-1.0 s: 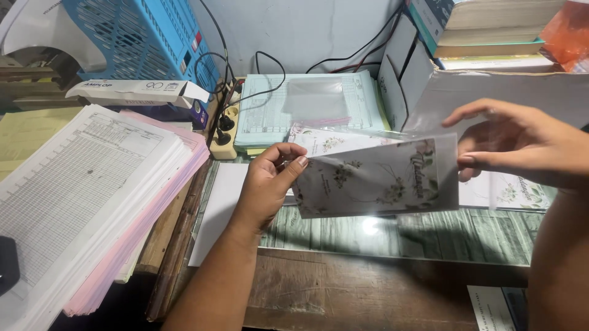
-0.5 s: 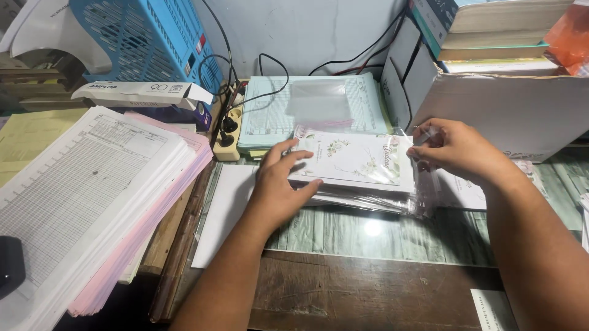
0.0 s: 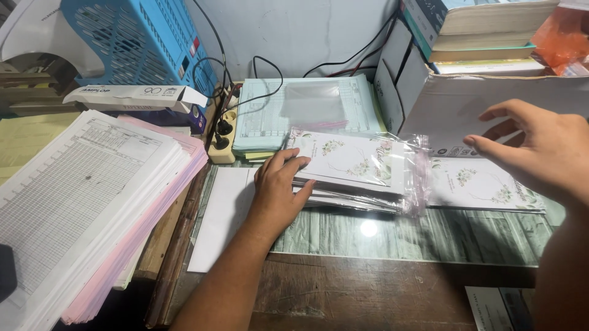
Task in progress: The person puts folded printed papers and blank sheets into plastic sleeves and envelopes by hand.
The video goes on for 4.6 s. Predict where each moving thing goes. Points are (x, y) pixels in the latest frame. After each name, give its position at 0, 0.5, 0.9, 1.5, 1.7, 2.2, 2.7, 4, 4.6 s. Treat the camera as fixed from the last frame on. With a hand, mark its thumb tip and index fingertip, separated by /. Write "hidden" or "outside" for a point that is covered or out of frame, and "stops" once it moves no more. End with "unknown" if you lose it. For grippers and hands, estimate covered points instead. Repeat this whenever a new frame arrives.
plain white envelope: (222, 216) (222, 216) (222, 216) (222, 216) (222, 216) (222, 216) (251, 231) (273, 202) (290, 202)
folded floral invitation card with blue inside corners: (482, 184) (482, 184) (482, 184) (493, 176) (496, 178) (492, 177) (490, 179) (499, 169) (465, 213)
left hand: (312, 183)/(308, 162) (265, 211)/(230, 176) (260, 210)/(235, 186) (268, 212)/(234, 180) (269, 212)/(233, 175) (270, 216)/(239, 169) (273, 206)/(263, 179) (343, 200)/(342, 174) (381, 253)/(361, 162)
right hand: (466, 139)/(480, 125) (466, 218)/(457, 174) (483, 208)/(470, 200) (491, 206)/(481, 196) (490, 205)/(482, 198) (489, 204)/(479, 192) (486, 206)/(476, 192) (508, 185)/(499, 165) (432, 247)/(424, 232)

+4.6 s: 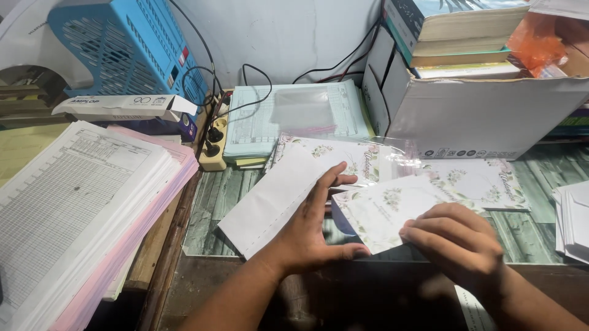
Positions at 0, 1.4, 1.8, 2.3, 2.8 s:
folded floral invitation card with blue inside corners: (396, 211) (393, 251) (379, 221) (411, 209) (408, 209)
left hand: (365, 254)/(345, 166) (340, 231)/(353, 228) (326, 196)/(323, 181) (313, 237)/(299, 198) (289, 209)/(286, 167)
right hand: (413, 247)/(406, 232) (430, 241)/(417, 230) (434, 216)/(425, 172) (458, 179)/(442, 166) (445, 186)/(432, 165)

